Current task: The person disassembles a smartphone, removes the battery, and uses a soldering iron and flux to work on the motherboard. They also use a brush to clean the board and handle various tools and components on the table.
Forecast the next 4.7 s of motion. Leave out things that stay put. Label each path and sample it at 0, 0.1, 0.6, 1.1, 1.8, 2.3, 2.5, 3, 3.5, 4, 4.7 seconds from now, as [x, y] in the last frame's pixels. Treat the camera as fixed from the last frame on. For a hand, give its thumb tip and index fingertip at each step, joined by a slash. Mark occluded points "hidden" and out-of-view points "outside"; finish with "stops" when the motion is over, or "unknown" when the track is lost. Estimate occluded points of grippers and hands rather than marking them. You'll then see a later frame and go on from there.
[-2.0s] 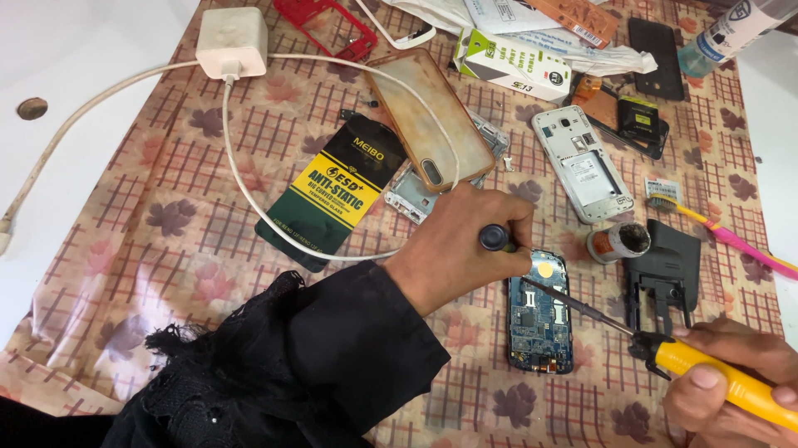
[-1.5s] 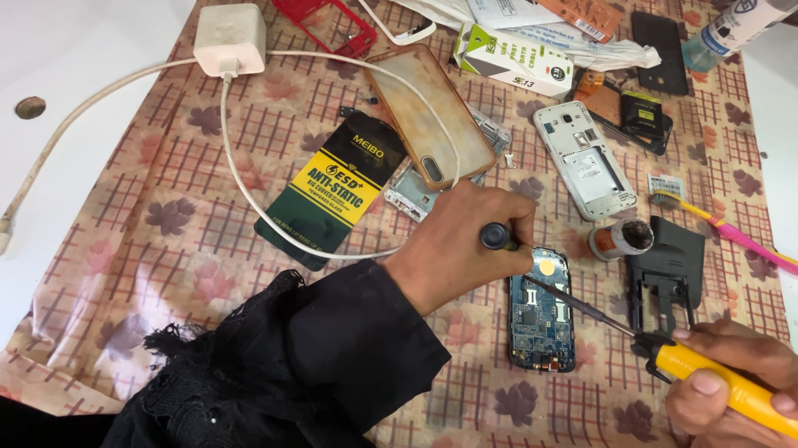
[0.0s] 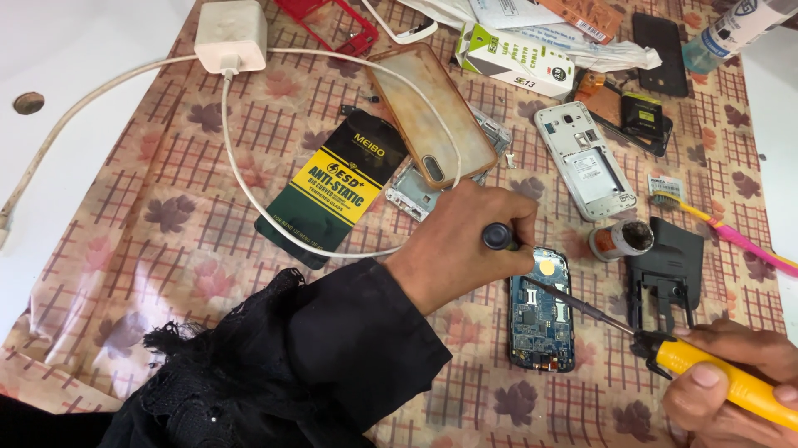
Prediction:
right hand: [704, 356]/[712, 343] [693, 352]/[705, 357] [693, 355]/[708, 353] [718, 361]/[691, 331] [728, 360]/[701, 338] [721, 366]/[692, 358] [703, 345]/[694, 329] [700, 342]/[694, 344] [703, 348]/[714, 349] [699, 360]/[700, 331] [690, 356]/[700, 341]

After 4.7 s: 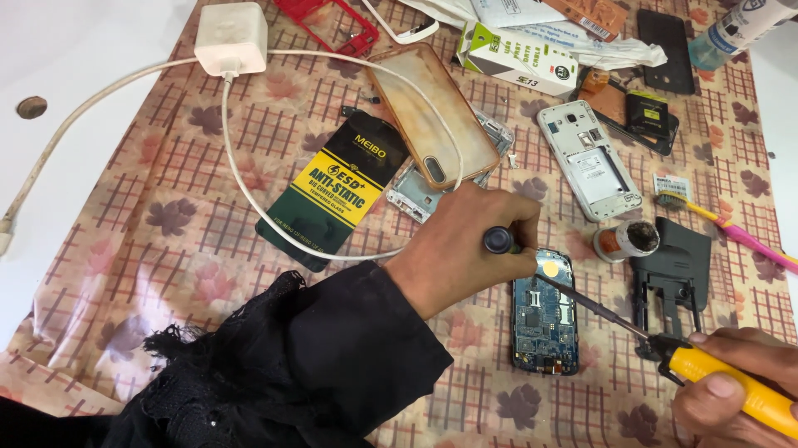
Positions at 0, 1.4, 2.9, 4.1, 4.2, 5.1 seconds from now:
yellow-handled soldering iron: [692, 365] [716, 372] [729, 267] [730, 259] [729, 260] [721, 346]
green screwdriver with black cap: [509, 245] [498, 248] [478, 244] [468, 245] [467, 245] [474, 244]
left hand: [532, 265]/[528, 237] [522, 266]/[512, 245] [515, 262]/[503, 247] [507, 259]/[500, 248] [508, 258]/[498, 247] [513, 256]/[501, 246]
right hand: [697, 358]/[707, 342] [741, 362]/outside [737, 249]/outside [741, 250]/outside [741, 252]/outside [767, 342]/[747, 341]

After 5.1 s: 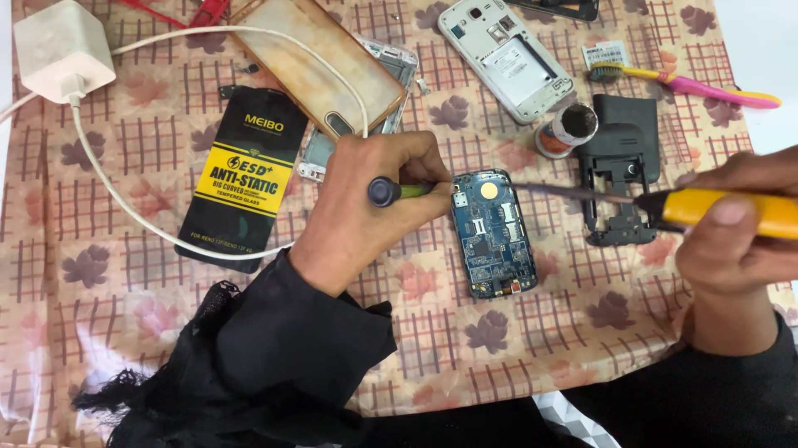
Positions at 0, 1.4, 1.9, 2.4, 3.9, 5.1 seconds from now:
yellow-handled soldering iron: [686, 208] [652, 246] [648, 241] [647, 241] [623, 203] [624, 213]
right hand: [727, 192]/[712, 194] [673, 236]/[737, 214] [669, 230]/[727, 211] [663, 227]/[739, 218] [632, 198]/[665, 159] [631, 214]/[659, 179]

